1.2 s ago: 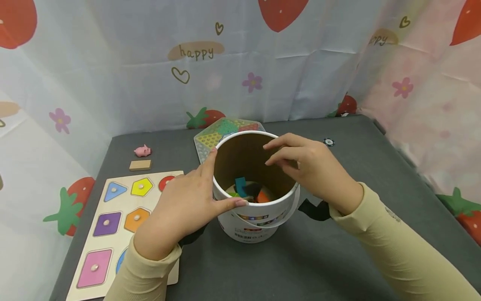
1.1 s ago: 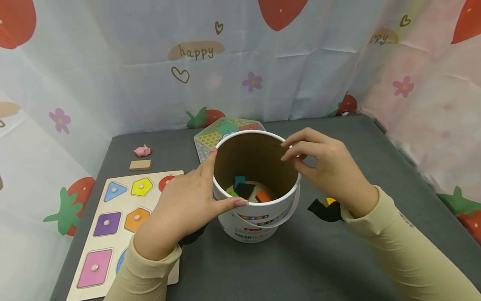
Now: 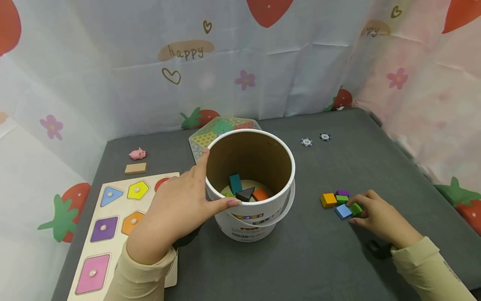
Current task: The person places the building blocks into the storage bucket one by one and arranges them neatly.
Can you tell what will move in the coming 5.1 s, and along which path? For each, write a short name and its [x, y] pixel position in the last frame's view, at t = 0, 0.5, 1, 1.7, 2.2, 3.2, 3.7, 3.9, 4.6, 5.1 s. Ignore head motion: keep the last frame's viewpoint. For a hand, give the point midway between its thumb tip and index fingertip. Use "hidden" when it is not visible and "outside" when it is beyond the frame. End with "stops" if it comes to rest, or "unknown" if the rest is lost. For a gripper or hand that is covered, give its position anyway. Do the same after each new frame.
green square block: [356, 209] [352, 183] [288, 160] [264, 195] stops
light blue block: [343, 212] [343, 212] hidden hidden [342, 212] [288, 154] [234, 192] hidden hidden hidden
green rectangular block: [342, 199] [342, 199] [342, 199] [342, 199] [342, 199] hidden hidden hidden [340, 198] [330, 155]
purple block: [343, 193] [343, 193] [343, 193] [343, 193] [343, 193] hidden hidden hidden [342, 193] [339, 150]
right hand: [338, 211] [337, 184] [281, 166] [298, 153] [329, 210] [279, 160] [258, 152] [293, 143] [327, 195] [317, 158]

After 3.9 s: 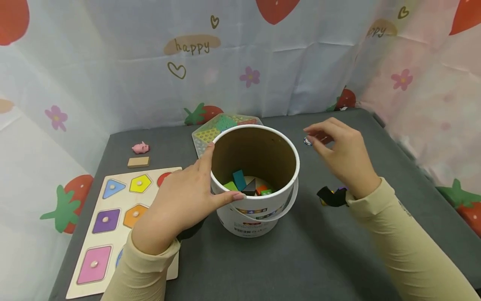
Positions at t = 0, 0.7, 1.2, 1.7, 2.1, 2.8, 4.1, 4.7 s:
green rectangular block: hidden [342, 197] [334, 154] [275, 153] [269, 191] stops
purple block: hidden [344, 192] [344, 149] [287, 144] [297, 141] [322, 181] [273, 152] [255, 194]
right hand: [298, 140] [330, 194] [321, 156] [272, 156] [283, 150] [309, 179] [266, 157] [305, 148]

